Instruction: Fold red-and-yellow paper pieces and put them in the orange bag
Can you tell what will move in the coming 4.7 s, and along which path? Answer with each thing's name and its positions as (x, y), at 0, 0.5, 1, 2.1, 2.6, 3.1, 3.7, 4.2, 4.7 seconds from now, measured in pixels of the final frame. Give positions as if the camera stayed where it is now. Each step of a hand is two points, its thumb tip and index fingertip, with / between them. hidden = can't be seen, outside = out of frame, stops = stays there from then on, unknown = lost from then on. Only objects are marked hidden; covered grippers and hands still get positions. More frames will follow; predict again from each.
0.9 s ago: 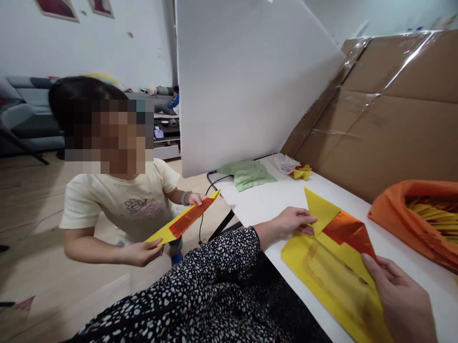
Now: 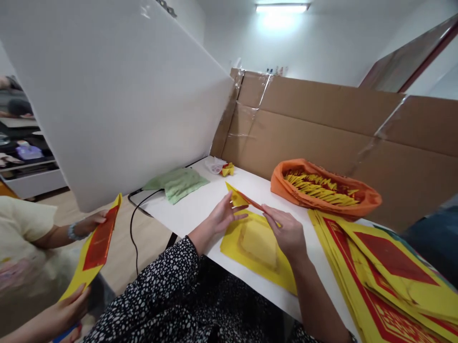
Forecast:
folded red-and-yellow paper: (248, 201) (242, 208) (245, 207) (246, 210) (247, 214) (257, 235) stops
left hand: (235, 192)/(243, 194) (236, 199)/(243, 198) (240, 204)/(248, 197) (239, 206)/(242, 195) (242, 209)/(244, 202) (234, 211)/(228, 199) (158, 282)/(162, 294) (41, 318)/(70, 272) (123, 299)/(143, 267)
right hand: (266, 214)/(260, 207) (256, 228)/(245, 221) (258, 205)/(262, 211) (253, 207)/(254, 211) (253, 213)/(256, 216) unknown

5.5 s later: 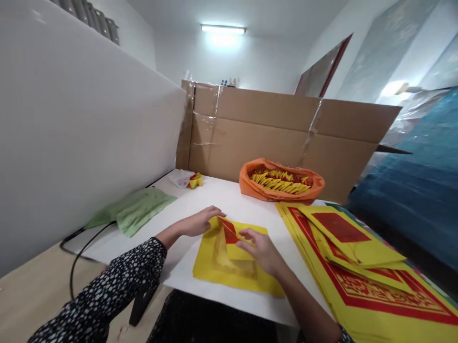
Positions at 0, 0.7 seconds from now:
folded red-and-yellow paper: (232, 235) (240, 228)
left hand: (215, 225)/(227, 216) (223, 229)/(233, 217)
right hand: (240, 241)/(239, 235) (251, 231)/(249, 236)

